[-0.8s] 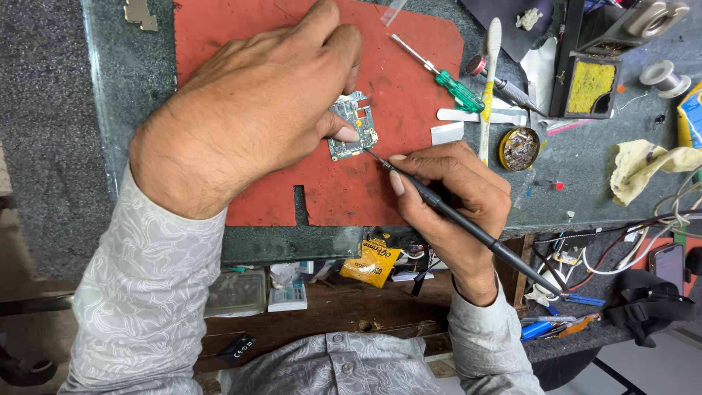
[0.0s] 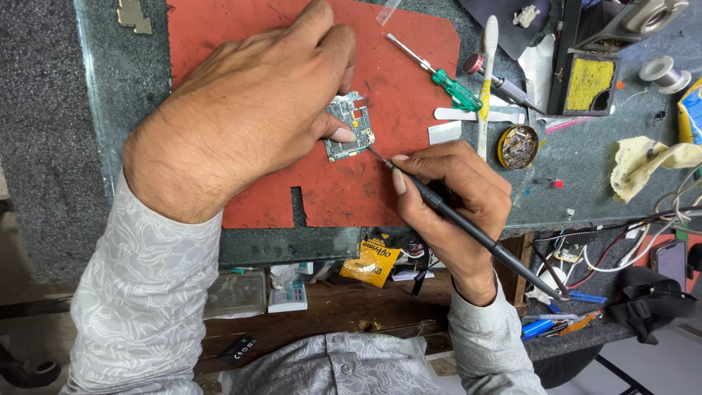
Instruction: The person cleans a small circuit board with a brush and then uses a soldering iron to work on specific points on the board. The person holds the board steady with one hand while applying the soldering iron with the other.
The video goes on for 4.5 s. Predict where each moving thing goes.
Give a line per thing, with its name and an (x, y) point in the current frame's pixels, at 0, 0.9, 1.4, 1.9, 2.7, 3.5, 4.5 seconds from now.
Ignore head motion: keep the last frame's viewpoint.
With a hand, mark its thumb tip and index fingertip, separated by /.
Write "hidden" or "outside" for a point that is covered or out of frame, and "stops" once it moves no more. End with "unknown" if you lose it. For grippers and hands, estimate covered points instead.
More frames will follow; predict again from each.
black soldering iron: (462, 222) (462, 222) (462, 223) (458, 224) (454, 226) (453, 227) (429, 241)
right hand: (399, 174)/(404, 164) (400, 173)/(405, 163) (398, 175)/(404, 163) (394, 177)/(400, 163) (391, 181)/(399, 167) (391, 180)/(398, 165) (375, 186)/(385, 175)

